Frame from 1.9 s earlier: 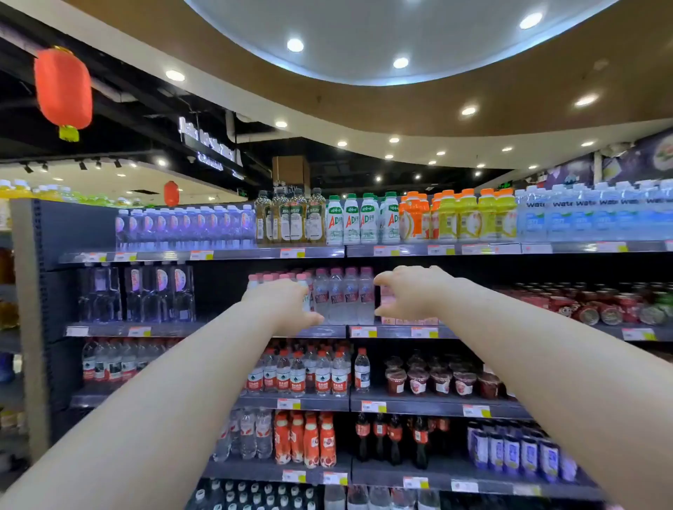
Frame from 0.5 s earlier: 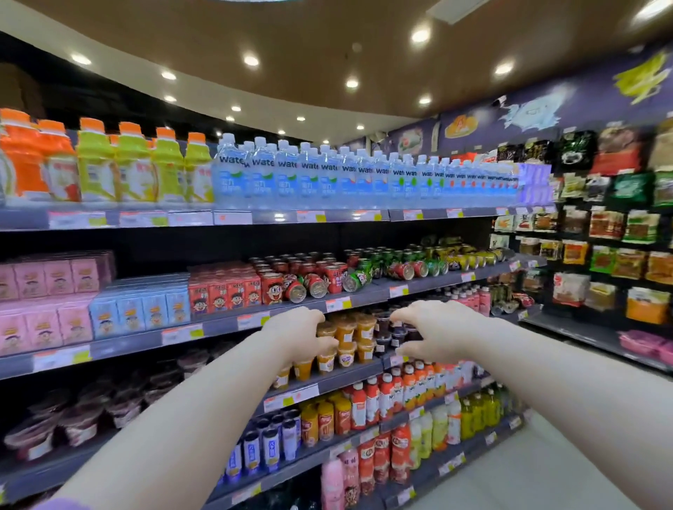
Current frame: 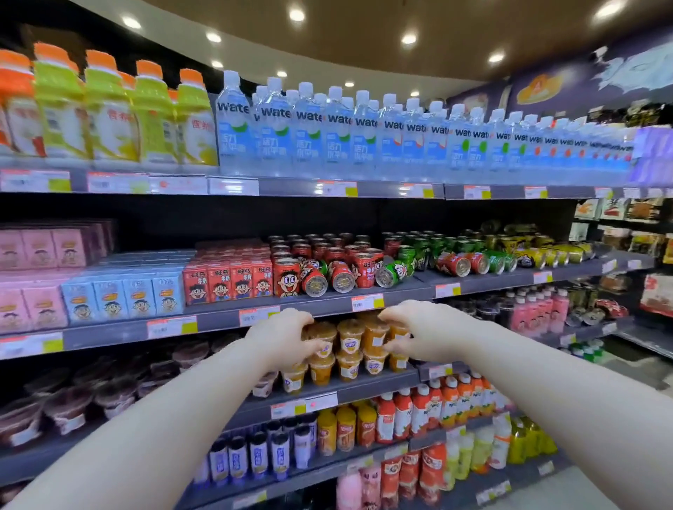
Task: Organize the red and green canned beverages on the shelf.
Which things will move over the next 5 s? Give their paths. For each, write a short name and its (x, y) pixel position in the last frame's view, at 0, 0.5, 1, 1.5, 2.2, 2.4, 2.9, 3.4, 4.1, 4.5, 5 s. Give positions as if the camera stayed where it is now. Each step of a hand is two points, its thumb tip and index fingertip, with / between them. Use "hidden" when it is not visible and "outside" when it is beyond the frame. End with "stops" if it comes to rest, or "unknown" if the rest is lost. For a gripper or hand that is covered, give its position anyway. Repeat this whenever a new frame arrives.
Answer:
green milk can: hidden hidden (309, 268) (309, 268) (309, 268) (309, 268) (311, 266) (328, 235) (419, 239) (423, 256) (424, 251)
left hand: (327, 339)/(315, 314) (333, 293)/(314, 277) (309, 263)/(295, 251) (303, 257)/(296, 253) (301, 259)/(300, 254) (303, 257)/(301, 253) (308, 257)/(304, 261) (314, 249)/(308, 249) (358, 255)/(353, 243) (359, 257)/(358, 251) (341, 253)/(341, 251)
right hand: (380, 342)/(373, 309) (372, 290)/(360, 272) (339, 276)/(325, 258) (316, 287)/(297, 270) (305, 259)/(300, 263) (309, 253)/(300, 250) (319, 276)/(306, 260) (328, 237)/(326, 220) (414, 239)/(413, 224) (417, 260)/(424, 247) (360, 260)/(346, 250)

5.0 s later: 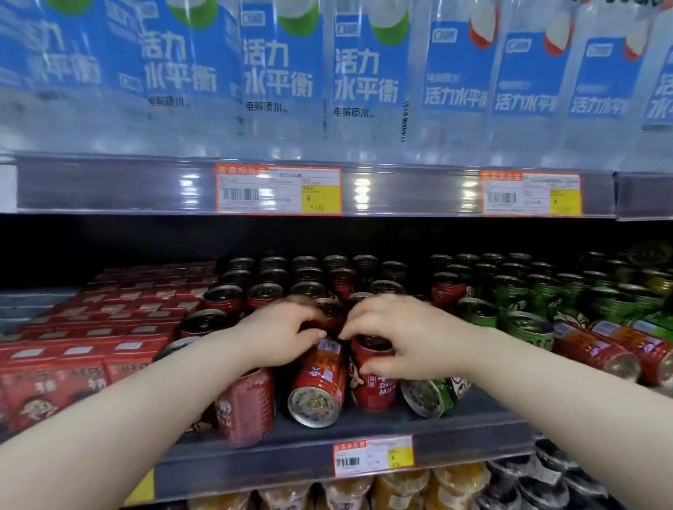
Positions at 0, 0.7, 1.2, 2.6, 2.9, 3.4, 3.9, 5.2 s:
red milk can: (319, 384) (302, 380) (263, 334) hidden (254, 327) (254, 327) (254, 327) hidden
green milk can: (433, 394) (433, 394) hidden (434, 380) (434, 381) (450, 369) (458, 365) (458, 365)
left hand: (326, 325)/(331, 314) (263, 349)/(259, 335) (249, 411)/(240, 318) (328, 307)/(330, 294) (393, 325)/(393, 307) (452, 389)/(444, 321) (471, 346)/(436, 298) (481, 360)/(455, 315)
right hand: (357, 366)/(330, 329) (310, 383)/(288, 335) (253, 346)/(247, 321) (445, 387)/(402, 345) (467, 397)/(421, 333) (459, 394)/(431, 334) (422, 306)/(413, 279) (547, 303)/(531, 295)

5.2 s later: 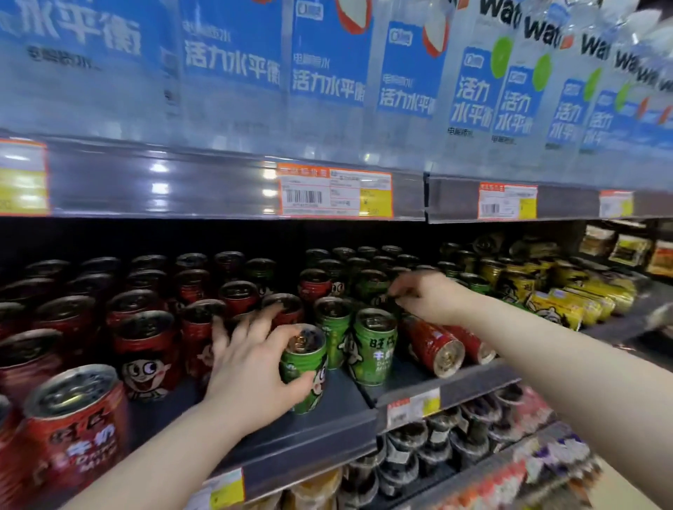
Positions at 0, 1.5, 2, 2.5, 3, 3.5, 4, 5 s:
green milk can: (373, 345) (373, 345) (373, 345) (373, 345) (373, 345) (385, 354) (373, 348) hidden
red milk can: (433, 345) (441, 333) (276, 318) (161, 414) (170, 448) (158, 402) stops
red milk can: (472, 345) (498, 321) (386, 338) (246, 408) (237, 411) (271, 396) stops
green milk can: hidden hidden (425, 318) (425, 318) (425, 318) (417, 321) (402, 318) (426, 341)
green milk can: hidden hidden hidden hidden hidden hidden (389, 306) (350, 298)
left hand: (317, 373)/(307, 320) (465, 334)/(426, 280) (334, 317)/(251, 245) (212, 412)/(161, 332) (264, 373)/(237, 320) (410, 338)/(387, 291) (398, 344)/(366, 299) (449, 340)/(405, 303)
right hand: (396, 300)/(386, 291) (478, 319)/(465, 289) (346, 290)/(339, 273) (210, 395)/(190, 346) (234, 403)/(216, 335) (430, 324)/(419, 303) (408, 339)/(388, 298) (361, 306)/(349, 301)

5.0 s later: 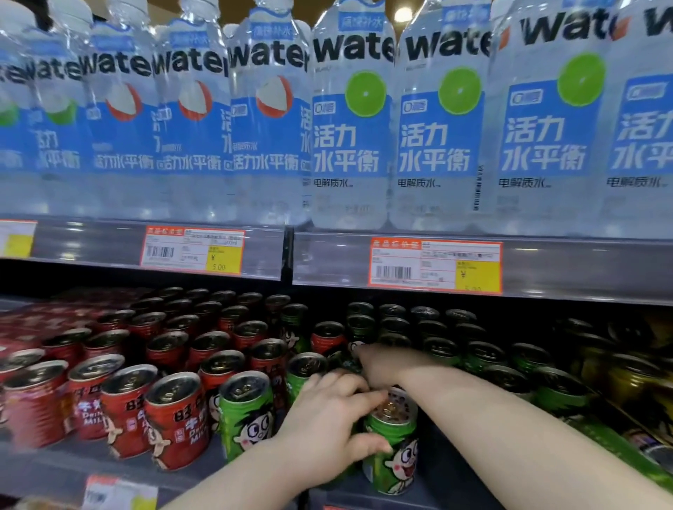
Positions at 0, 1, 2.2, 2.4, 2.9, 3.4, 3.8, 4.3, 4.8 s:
green milk can: (347, 361) (442, 438) stops
green milk can: (620, 452) (620, 452) (620, 452) (620, 452) (620, 452) (620, 452) (620, 452) (620, 452) (542, 460)
left hand: (393, 449)/(391, 383) (395, 438)/(391, 383) (283, 367)/(284, 339) (283, 369)/(284, 341) (353, 375)/(351, 347) (250, 372)/(247, 363) (310, 353)/(309, 333) (336, 368)/(339, 343) (489, 434)/(478, 376)
right hand: (358, 373)/(354, 364) (426, 453)/(403, 371) (356, 383)/(372, 367) (351, 363)/(371, 342) (372, 352)/(377, 336) (323, 374)/(324, 340) (407, 343)/(407, 329) (530, 405)/(521, 384) (545, 492)/(541, 414)

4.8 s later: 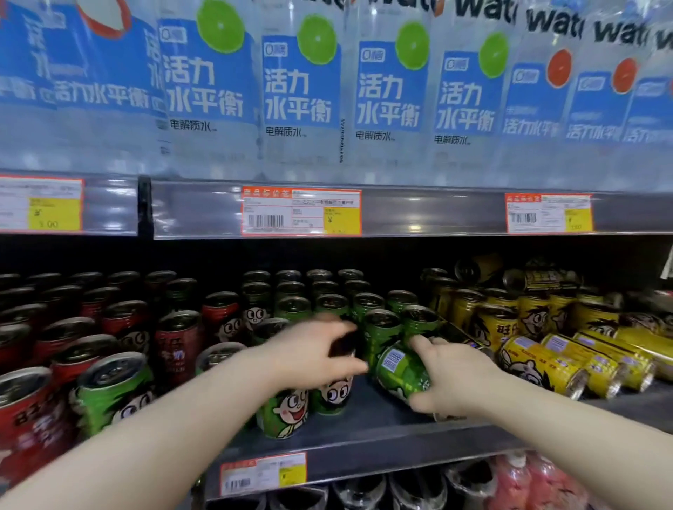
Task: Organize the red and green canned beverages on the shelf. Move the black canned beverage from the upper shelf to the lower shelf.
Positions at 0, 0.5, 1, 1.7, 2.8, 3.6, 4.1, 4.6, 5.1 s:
green milk can: (406, 373) (376, 381) (378, 385) (382, 405) (382, 405) hidden hidden hidden hidden
green milk can: (462, 364) (462, 364) (454, 370) (430, 377) (426, 376) hidden hidden hidden hidden
slim black and yellow can: hidden (453, 329) (453, 329) (453, 336) (488, 365) outside outside outside (652, 464)
left hand: (366, 361)/(360, 318) (357, 374)/(364, 322) (400, 393)/(398, 329) (440, 377)/(438, 327) (439, 376)/(430, 328) outside outside outside outside/(637, 447)
right hand: (407, 396)/(407, 340) (362, 367)/(370, 319) (460, 394)/(464, 332) (439, 356)/(457, 332) (480, 343)/(494, 307) outside outside outside outside

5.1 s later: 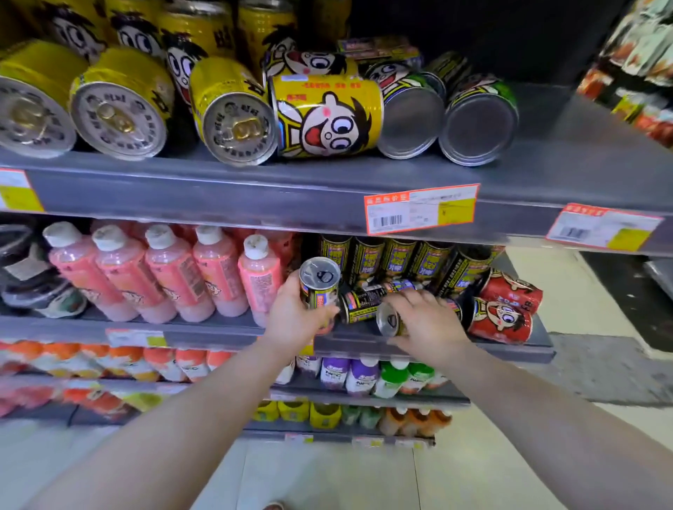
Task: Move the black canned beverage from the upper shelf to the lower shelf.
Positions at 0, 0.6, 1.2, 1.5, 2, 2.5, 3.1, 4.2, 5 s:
slim black and yellow can: (412, 318) (437, 303) (450, 295) (450, 295) (450, 295) (450, 295) (450, 295) hidden hidden
red milk can: (501, 321) (501, 321) (501, 321) (501, 321) (501, 321) (506, 325) (489, 324) (370, 366) outside
red milk can: (511, 291) (511, 291) (511, 291) (511, 291) (511, 291) (507, 290) (495, 288) (464, 333) outside
left hand: (335, 309)/(318, 274) (344, 297)/(308, 261) (336, 294)/(316, 262) (338, 294)/(315, 261) (353, 283)/(335, 256) (538, 348)/(524, 301) (498, 341)/(497, 290) (417, 456)/(365, 377) unknown
right hand: (386, 333)/(384, 290) (426, 296)/(441, 252) (363, 323)/(350, 285) (361, 299)/(371, 266) (382, 312)/(394, 266) (541, 301)/(547, 285) (512, 299)/(528, 287) (457, 413)/(464, 296) unknown

